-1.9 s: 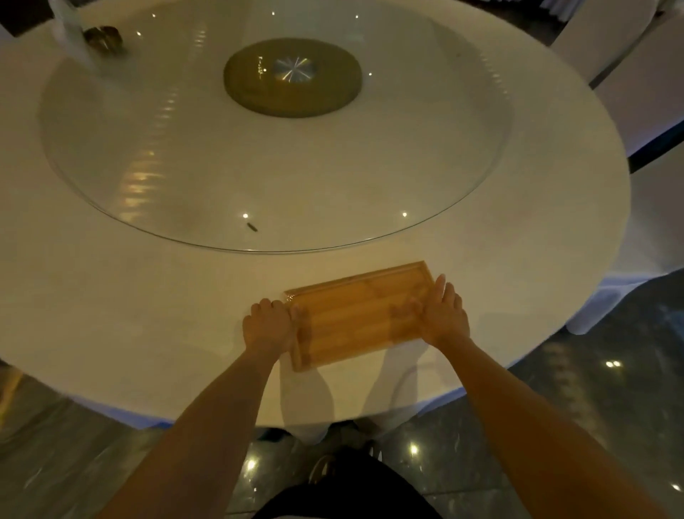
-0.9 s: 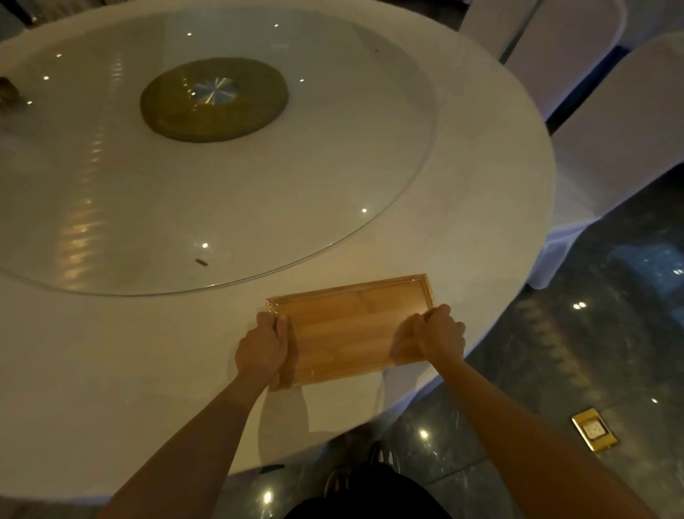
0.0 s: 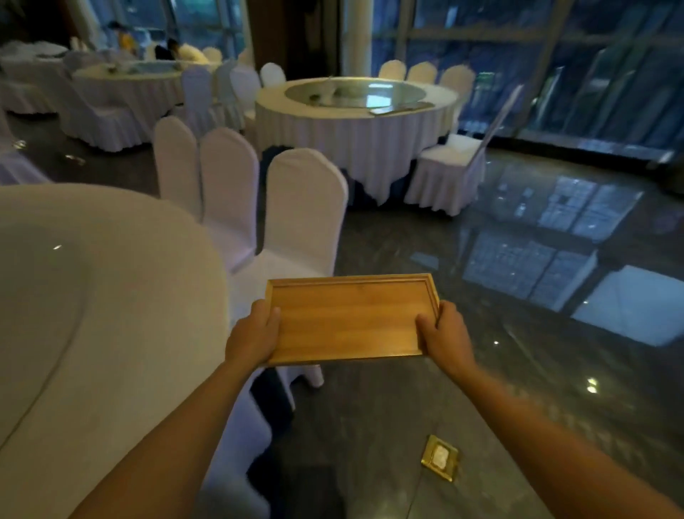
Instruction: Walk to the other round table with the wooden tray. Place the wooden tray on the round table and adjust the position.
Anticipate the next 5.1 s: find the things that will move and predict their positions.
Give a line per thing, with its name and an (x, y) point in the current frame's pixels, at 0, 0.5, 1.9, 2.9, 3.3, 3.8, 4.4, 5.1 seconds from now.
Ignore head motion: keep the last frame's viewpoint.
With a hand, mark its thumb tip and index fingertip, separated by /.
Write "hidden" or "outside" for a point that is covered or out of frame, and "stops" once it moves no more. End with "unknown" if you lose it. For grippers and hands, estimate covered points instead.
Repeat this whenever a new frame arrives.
wooden tray: (352, 318) (431, 206) (417, 103) (394, 99) (388, 107) (385, 108) (385, 108) (391, 105)
left hand: (275, 306)/(265, 309) (381, 191)/(373, 199) (394, 99)/(388, 103) (376, 99)/(372, 106) (372, 107)/(368, 113) (370, 109)/(366, 116) (370, 109)/(366, 115) (401, 98)/(398, 105)
right hand: (420, 314)/(432, 307) (480, 204)/(489, 206) (437, 103)/(440, 105) (407, 96)/(408, 99) (399, 104)/(400, 108) (396, 105)/(397, 109) (396, 106)/(398, 108) (417, 100)/(418, 104)

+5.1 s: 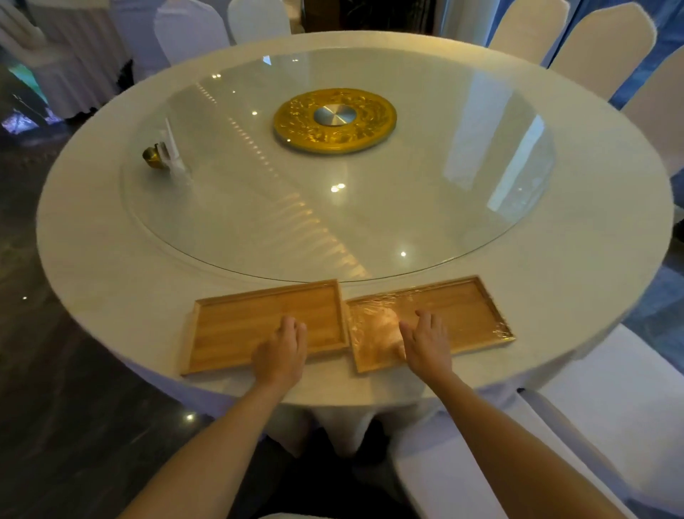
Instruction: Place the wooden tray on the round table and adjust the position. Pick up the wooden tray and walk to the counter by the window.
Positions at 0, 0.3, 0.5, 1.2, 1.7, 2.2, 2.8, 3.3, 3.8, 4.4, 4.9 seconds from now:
wooden tray: (267, 326) (267, 326) (267, 326) (267, 326) (267, 326) (267, 326) (267, 326) (267, 326) (267, 326) (267, 326) (233, 354)
plastic-wrapped wooden tray: (426, 322) (426, 322) (402, 316) (416, 321) (410, 291) (271, 285) (243, 312) (248, 311) (247, 312) (251, 314) (251, 318)
left hand: (301, 319)/(292, 331) (328, 336)/(318, 342) (335, 336)/(321, 355) (360, 338)/(340, 363) (340, 300)/(322, 330) (196, 303)/(190, 330) (169, 332)/(164, 355) (174, 330)/(167, 347) (174, 332)/(168, 350) (184, 320)/(185, 334) (187, 320)/(190, 327)
right hand: (401, 320)/(417, 317) (449, 324)/(464, 318) (464, 326)/(478, 319) (483, 324)/(496, 324) (476, 295)/(490, 297) (319, 294)/(337, 297) (287, 322)/(320, 309) (293, 321)/(325, 309) (294, 324)/(326, 311) (295, 312)/(316, 317) (299, 315)/(315, 316)

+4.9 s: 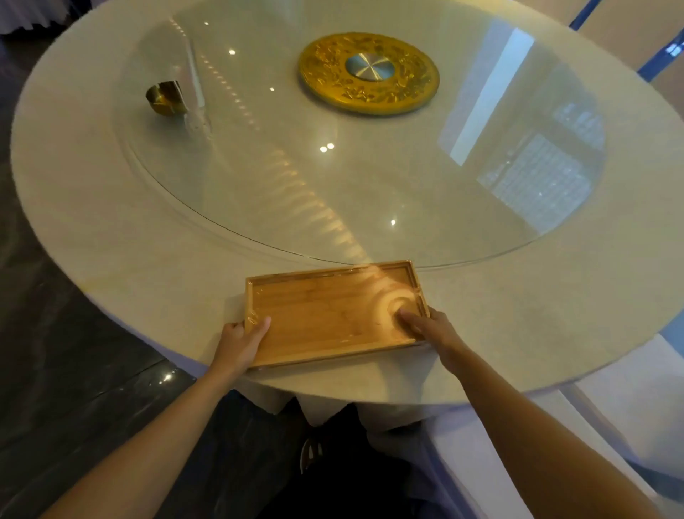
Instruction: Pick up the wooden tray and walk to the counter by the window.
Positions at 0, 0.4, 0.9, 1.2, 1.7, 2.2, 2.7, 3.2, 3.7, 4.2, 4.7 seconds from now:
wooden tray: (336, 357) (347, 388) outside outside hidden hidden hidden hidden hidden hidden hidden
plastic-wrapped wooden tray: (335, 312) (349, 327) outside outside hidden hidden hidden hidden hidden hidden hidden
wooden tray: hidden (345, 386) outside outside hidden hidden hidden hidden hidden hidden hidden
left hand: (268, 316)/(262, 320) (278, 323)/(271, 327) (554, 474)/(525, 498) outside unknown
right hand: (397, 312)/(402, 310) (423, 341)/(420, 338) outside unknown

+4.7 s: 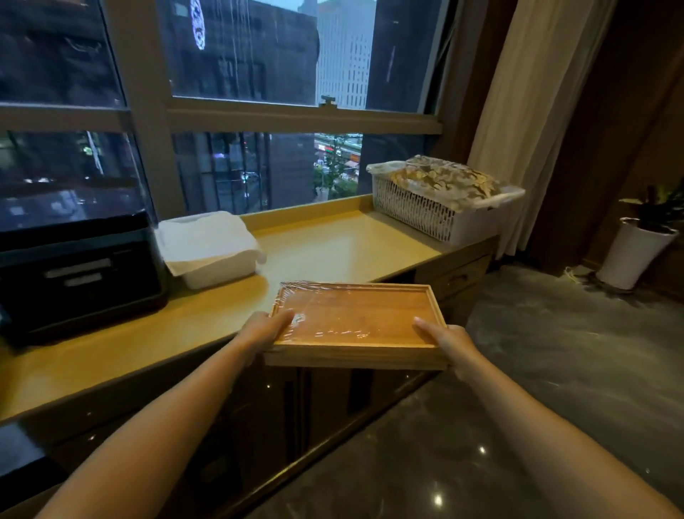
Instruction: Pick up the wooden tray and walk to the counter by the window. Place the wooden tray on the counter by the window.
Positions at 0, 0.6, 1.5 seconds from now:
wooden tray: (356, 354) (344, 255) (321, 232)
plastic-wrapped wooden tray: (356, 316) (339, 235) (312, 218)
wooden tray: (356, 363) (345, 259) (322, 234)
left hand: (293, 310)/(289, 327) (305, 234)/(303, 248) (289, 218)/(286, 230)
right hand: (415, 316)/(423, 327) (370, 230)/(371, 240) (335, 211)/(337, 219)

